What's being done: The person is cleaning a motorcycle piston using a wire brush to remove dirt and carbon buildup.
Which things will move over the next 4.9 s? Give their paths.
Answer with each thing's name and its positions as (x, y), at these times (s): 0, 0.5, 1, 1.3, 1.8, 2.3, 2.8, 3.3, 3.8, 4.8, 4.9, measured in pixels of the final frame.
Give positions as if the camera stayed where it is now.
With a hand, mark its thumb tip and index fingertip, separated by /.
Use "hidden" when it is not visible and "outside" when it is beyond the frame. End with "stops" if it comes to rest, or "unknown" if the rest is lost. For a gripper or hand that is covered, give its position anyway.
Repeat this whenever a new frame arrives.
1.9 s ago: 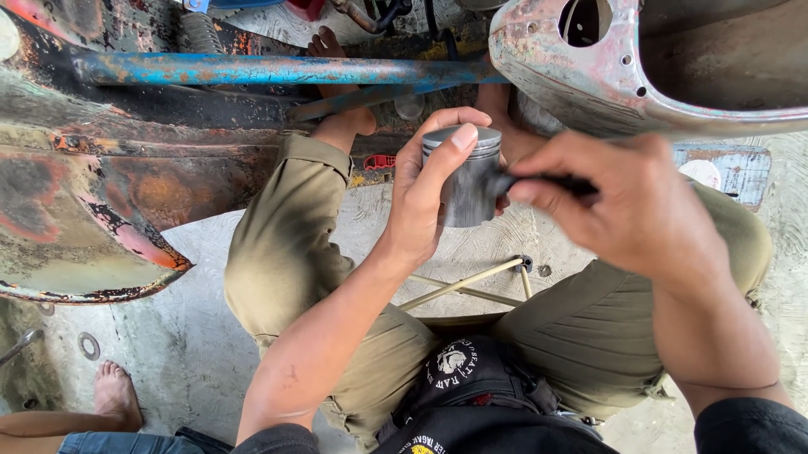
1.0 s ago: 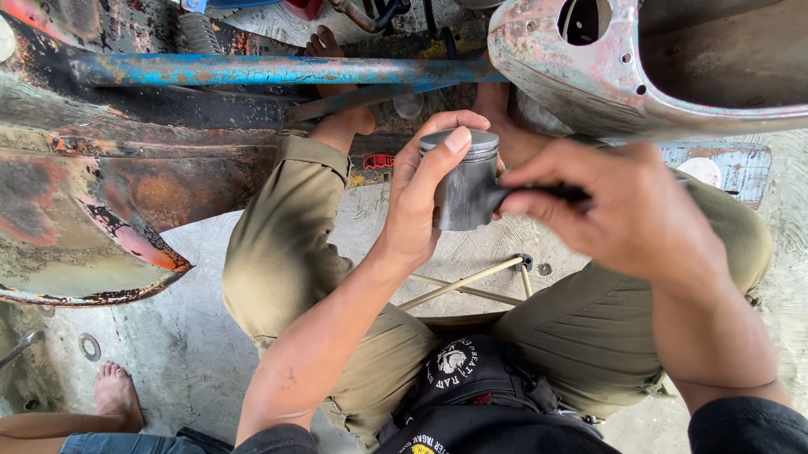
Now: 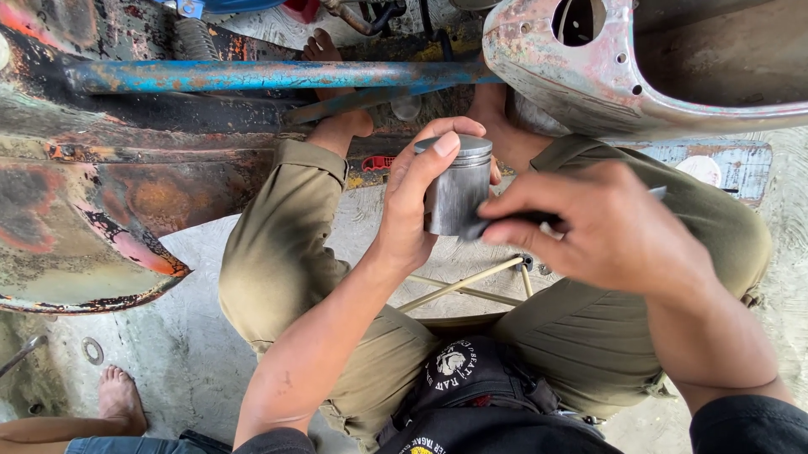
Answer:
black wire brush: (552, 217) (566, 180) (549, 213) (550, 196) (553, 212) (573, 173) (546, 224) (559, 194) (567, 185) (578, 171) (573, 176)
left hand: (450, 140)/(480, 137) (442, 137)/(482, 131) (463, 147)/(468, 146) (449, 134)/(480, 132) (470, 149)/(490, 138) (464, 143)/(475, 135) (457, 138)/(467, 140) (466, 150)/(473, 136) (460, 149)/(477, 139) (454, 147)/(475, 133) (449, 145)/(477, 134)
right hand: (494, 233)/(489, 205) (505, 194)/(511, 176) (500, 227)/(494, 200) (501, 206)/(501, 186) (501, 228)/(496, 201) (513, 188)/(523, 163) (489, 235)/(485, 208) (507, 213)/(507, 182) (507, 203)/(509, 178) (518, 181)/(521, 160) (517, 180)/(525, 161)

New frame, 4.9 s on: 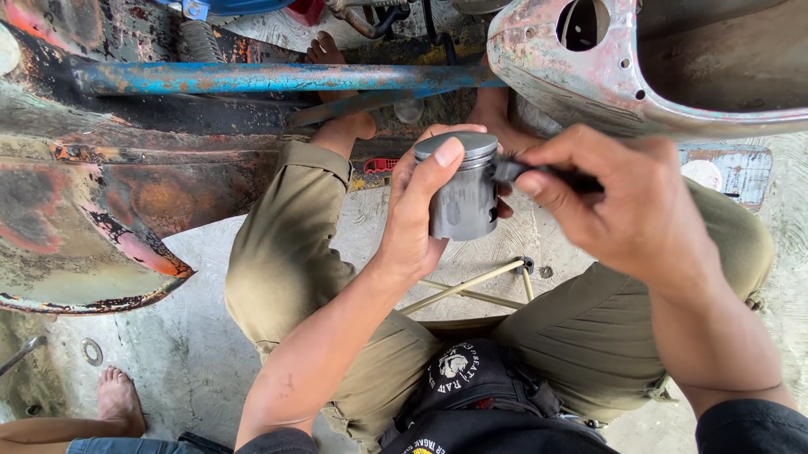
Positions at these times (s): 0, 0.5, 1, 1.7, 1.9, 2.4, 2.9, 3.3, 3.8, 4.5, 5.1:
gray metal piston: (461, 185) (471, 186) (465, 195) (458, 191) (446, 187) (442, 190) (443, 194) (446, 191) (442, 188) (437, 181) (446, 179)
black wire brush: (578, 180) (566, 203) (587, 184) (574, 193) (566, 200) (564, 197) (565, 199) (562, 213) (572, 187) (560, 201) (567, 202)
left hand: (455, 149)/(482, 138) (465, 151)/(496, 116) (467, 152)/(510, 139) (446, 151)/(496, 144) (431, 148)/(492, 143) (420, 145)/(492, 145) (420, 151)/(489, 146) (426, 148)/(496, 147) (412, 146)/(487, 140) (414, 151)/(462, 129) (429, 143)/(475, 131)
right hand: (522, 184)/(529, 165) (516, 210)/(518, 183) (521, 202)/(527, 174) (513, 210)/(516, 184) (509, 215)/(510, 186) (511, 200)/(521, 181) (508, 221)/(514, 193) (510, 230)/(509, 201) (515, 205)/(516, 180) (503, 211)/(507, 190) (502, 206)/(504, 187)

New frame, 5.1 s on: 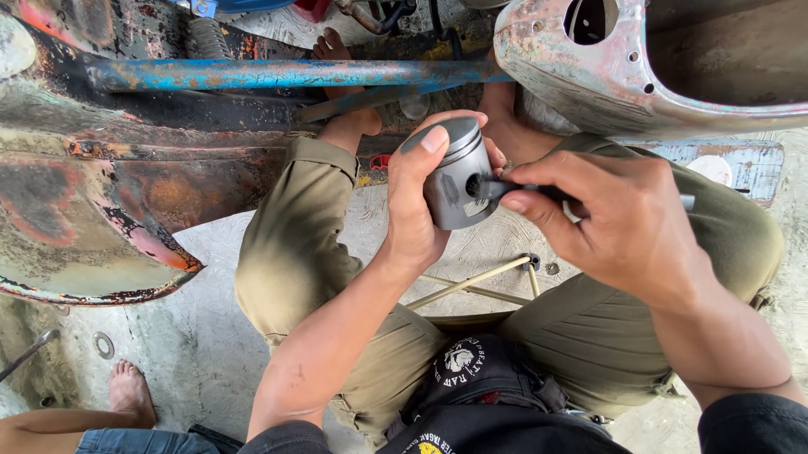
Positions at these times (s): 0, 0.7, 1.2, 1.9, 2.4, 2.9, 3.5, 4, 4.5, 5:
gray metal piston: (453, 174) (459, 177) (465, 184) stops
black wire brush: (574, 197) (570, 201) (587, 181) (584, 184) (575, 198) (582, 186) (594, 173) (567, 209) (598, 175) (570, 208)
left hand: (437, 138)/(483, 125) (450, 140)/(491, 133) (462, 147)/(499, 138) (464, 146)/(498, 140) (465, 148)/(498, 141) (461, 147)/(498, 140) (467, 146)/(501, 140) (471, 146)/(500, 141) stops
right hand: (508, 201)/(511, 181) (500, 208)/(506, 185) (518, 185)/(526, 165) (513, 194)/(522, 168) (507, 203)/(516, 177) (512, 194)/(518, 170) (521, 183)/(530, 159) (498, 212)/(506, 186) (518, 185)/(531, 160) (494, 212)/(501, 184)

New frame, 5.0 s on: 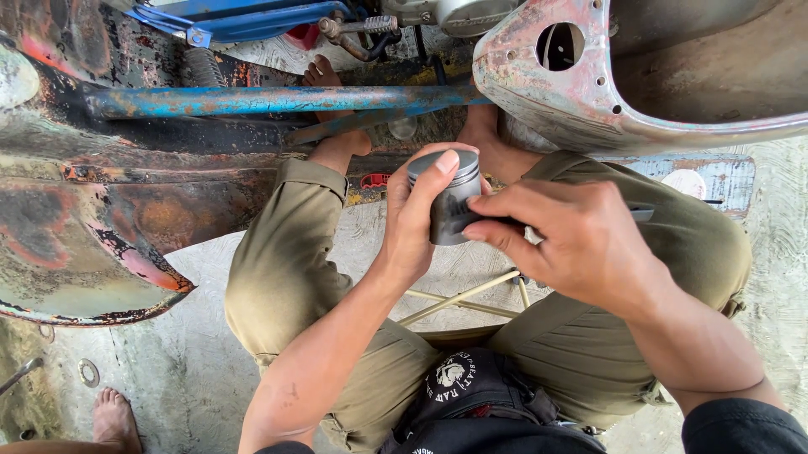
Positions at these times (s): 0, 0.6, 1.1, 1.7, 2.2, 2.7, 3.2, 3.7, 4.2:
black wire brush: (545, 221) (559, 200) (552, 213) (547, 221) (562, 202) (555, 212) (559, 214) (562, 204) (553, 217)
right hand: (475, 226)/(481, 200) (488, 209)/(496, 183) (484, 219)/(491, 188) (477, 228)/(485, 203) (491, 208)/(500, 188) (480, 221)/(489, 199) (486, 219)/(494, 196) (488, 215)/(495, 194) (479, 225)/(486, 203)

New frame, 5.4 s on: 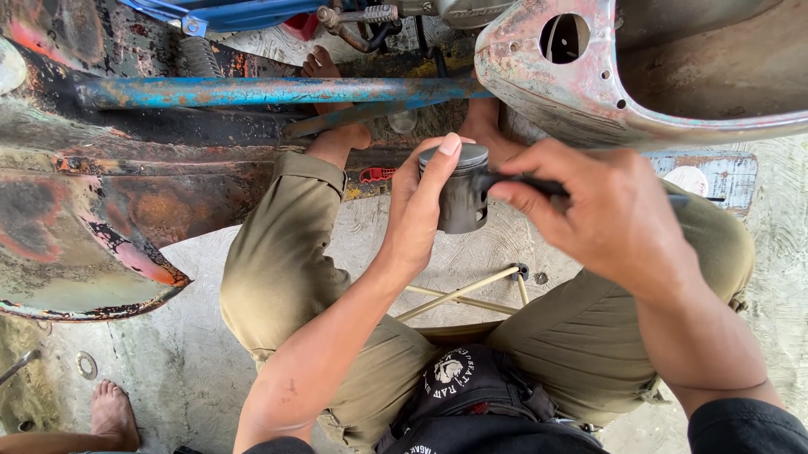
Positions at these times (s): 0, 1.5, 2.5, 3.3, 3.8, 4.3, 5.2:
black wire brush: (571, 190) (555, 214) (561, 199) (553, 210) (570, 188) (549, 216) (566, 196)
right hand: (491, 200)/(504, 178) (475, 220)/(485, 205) (482, 207)/(489, 186) (477, 217)/(482, 197) (491, 194)/(502, 173) (473, 223)/(483, 199) (488, 204)/(498, 183)

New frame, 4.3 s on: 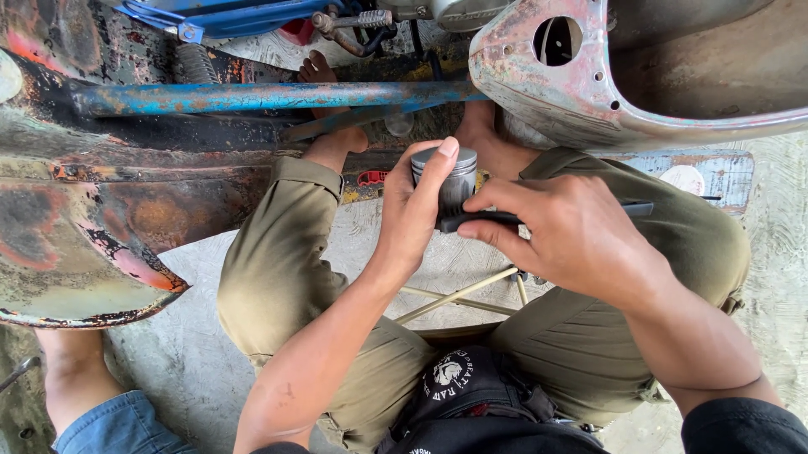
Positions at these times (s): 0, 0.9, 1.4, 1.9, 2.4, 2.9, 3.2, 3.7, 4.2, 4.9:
black wire brush: (544, 217) (561, 196) (551, 212) (565, 189) (547, 217) (560, 193) (566, 188) (547, 218) (576, 173) (564, 191)
right hand: (469, 224)/(479, 201) (484, 205)/(494, 184) (475, 218)/(480, 198) (485, 198)/(494, 176) (472, 226)/(479, 199) (482, 208)/(491, 179) (484, 206)/(493, 178) (471, 227)/(476, 204) (496, 187)/(501, 162) (491, 198)/(494, 174)

